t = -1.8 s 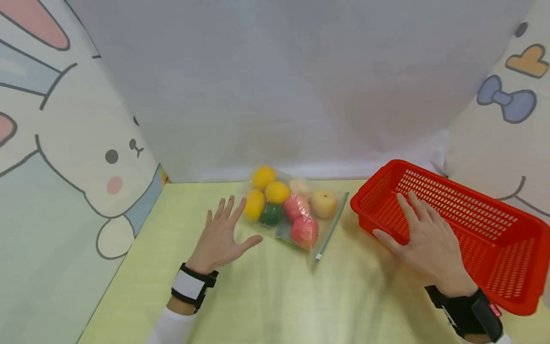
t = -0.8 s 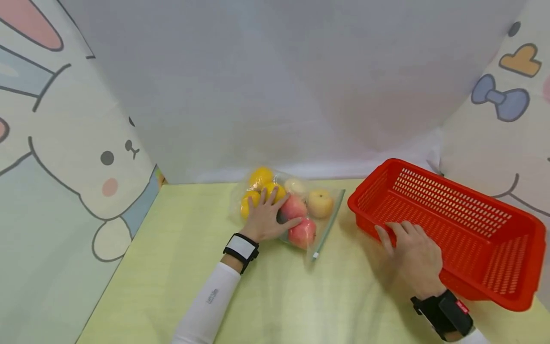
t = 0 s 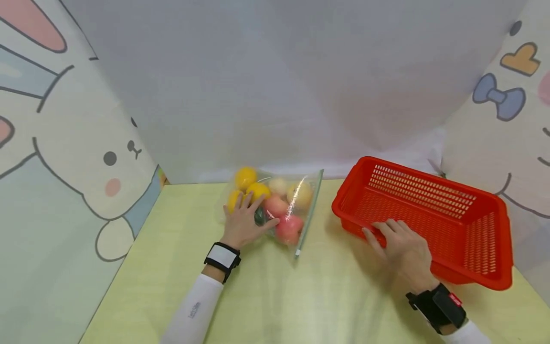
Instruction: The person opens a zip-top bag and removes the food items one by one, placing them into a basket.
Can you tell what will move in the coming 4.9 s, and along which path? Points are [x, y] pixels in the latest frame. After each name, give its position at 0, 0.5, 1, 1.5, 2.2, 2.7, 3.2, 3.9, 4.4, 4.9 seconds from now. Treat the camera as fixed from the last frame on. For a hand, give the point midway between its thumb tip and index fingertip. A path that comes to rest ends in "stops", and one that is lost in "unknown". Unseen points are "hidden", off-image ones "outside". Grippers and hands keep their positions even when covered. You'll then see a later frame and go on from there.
clear zip-top bag: [272, 206] [255, 203] [243, 201] [253, 199] [256, 200] [242, 212] [236, 210] stops
red plastic basket: [425, 223] [401, 215] [376, 208] [374, 206] [374, 206] [374, 205] [369, 204] stops
red apple: [289, 228] [274, 226] [263, 224] [274, 220] [281, 220] [266, 236] [260, 233] [260, 229] [260, 229] [251, 223]
yellow peach: [300, 194] [280, 190] [266, 188] [279, 188] [283, 184] [270, 194] [264, 193] [265, 197] [265, 197] [267, 205]
pinkish-red apple: [275, 207] [263, 206] [254, 205] [258, 202] [264, 202] [251, 215] [245, 213] [244, 210] stops
wrinkled cream-colored pear: [278, 186] [260, 184] [247, 181] [258, 183] [263, 182] [248, 192] stops
left hand: [276, 207] [256, 211] [242, 211] [243, 202] [239, 206] [219, 214] [215, 212] [239, 227] [256, 238] [262, 244]
right hand: [372, 231] [362, 235] [348, 238] [348, 237] [349, 238] [348, 238] [346, 238] [280, 252] [273, 248] [265, 242]

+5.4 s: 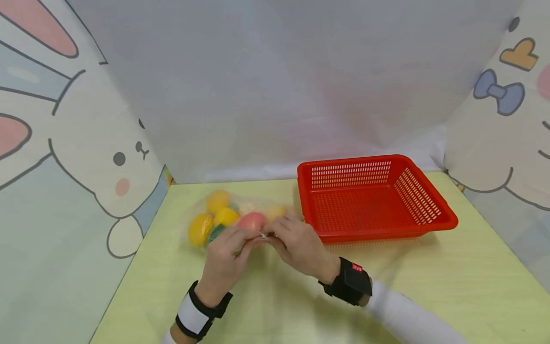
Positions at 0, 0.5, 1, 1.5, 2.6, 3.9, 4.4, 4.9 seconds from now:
clear zip-top bag: [238, 220] [239, 230] [248, 232] [244, 237] [242, 237] [249, 234] stops
red apple: [252, 226] [262, 229] [259, 223] [259, 234] hidden [259, 227] stops
yellow peach: [276, 215] [281, 216] [286, 217] hidden hidden [288, 237] [283, 239] [281, 242]
pinkish-red apple: [246, 228] [249, 233] [252, 238] [256, 252] [256, 252] [254, 249] stops
left hand: [265, 238] [243, 226] [225, 222] [227, 229] [251, 231] [231, 220] [221, 217] [228, 219]
right hand: [267, 239] [274, 241] [291, 230] [276, 242] [259, 237] [308, 248] [318, 252] [298, 244]

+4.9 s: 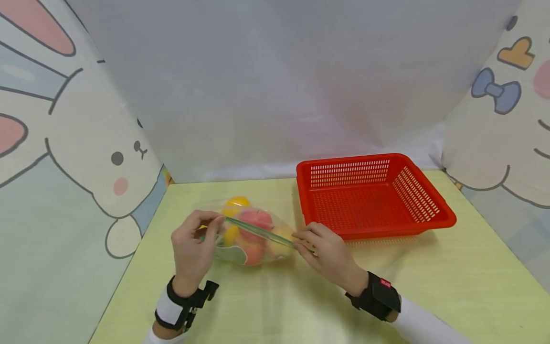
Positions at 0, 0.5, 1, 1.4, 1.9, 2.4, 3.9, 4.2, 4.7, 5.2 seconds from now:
red apple: [255, 225] [257, 227] [259, 234] [260, 234] [262, 234] [261, 234] [298, 232] [322, 188] stops
pinkish-red apple: [250, 249] [250, 252] [254, 259] [253, 262] [252, 257] stops
left hand: [228, 218] [231, 219] [244, 225] [256, 228] [259, 223] [255, 222] [251, 219] stops
right hand: [298, 243] [285, 231] [290, 218] [290, 217] [288, 228] [263, 237] [304, 237] [324, 193] [322, 188] [318, 192]

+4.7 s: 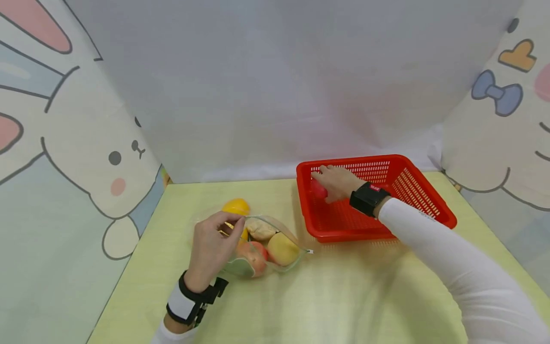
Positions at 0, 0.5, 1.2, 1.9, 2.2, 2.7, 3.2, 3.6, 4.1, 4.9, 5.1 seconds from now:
yellow peach: [284, 248] [284, 248] [284, 248] [280, 247] [279, 246] [277, 245] [295, 234] [328, 191] [348, 188] stops
right hand: [322, 189] [318, 193] [285, 222] [275, 250] [274, 242] [274, 248] [295, 233] [326, 194] [343, 187] [343, 189] [339, 185]

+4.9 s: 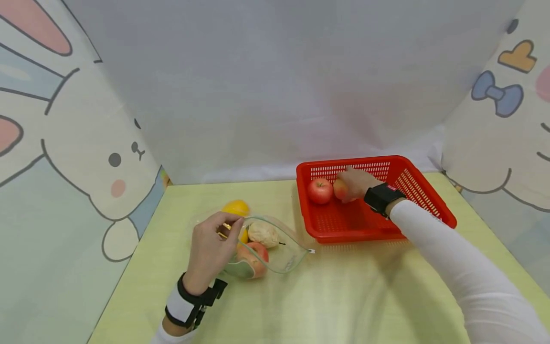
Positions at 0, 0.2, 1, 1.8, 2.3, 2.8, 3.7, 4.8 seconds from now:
pinkish-red apple: [253, 259] [253, 259] [253, 259] [251, 261] [263, 254] [326, 205] [375, 183] [374, 187]
right hand: [343, 190] [339, 186] [272, 253] [246, 262] [264, 254] [325, 212] [377, 184] [354, 178]

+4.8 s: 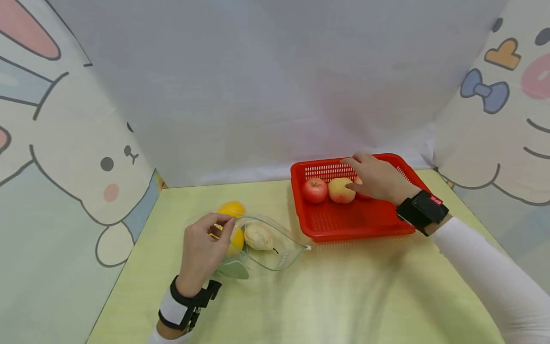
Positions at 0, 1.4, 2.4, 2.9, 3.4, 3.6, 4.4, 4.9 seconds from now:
wrinkled cream-colored pear: [259, 236] [258, 234] [273, 242] [321, 197] [319, 208] [323, 209] [338, 212] [338, 212]
right hand: [348, 177] [255, 234] [278, 245] [322, 203] [321, 210] unknown

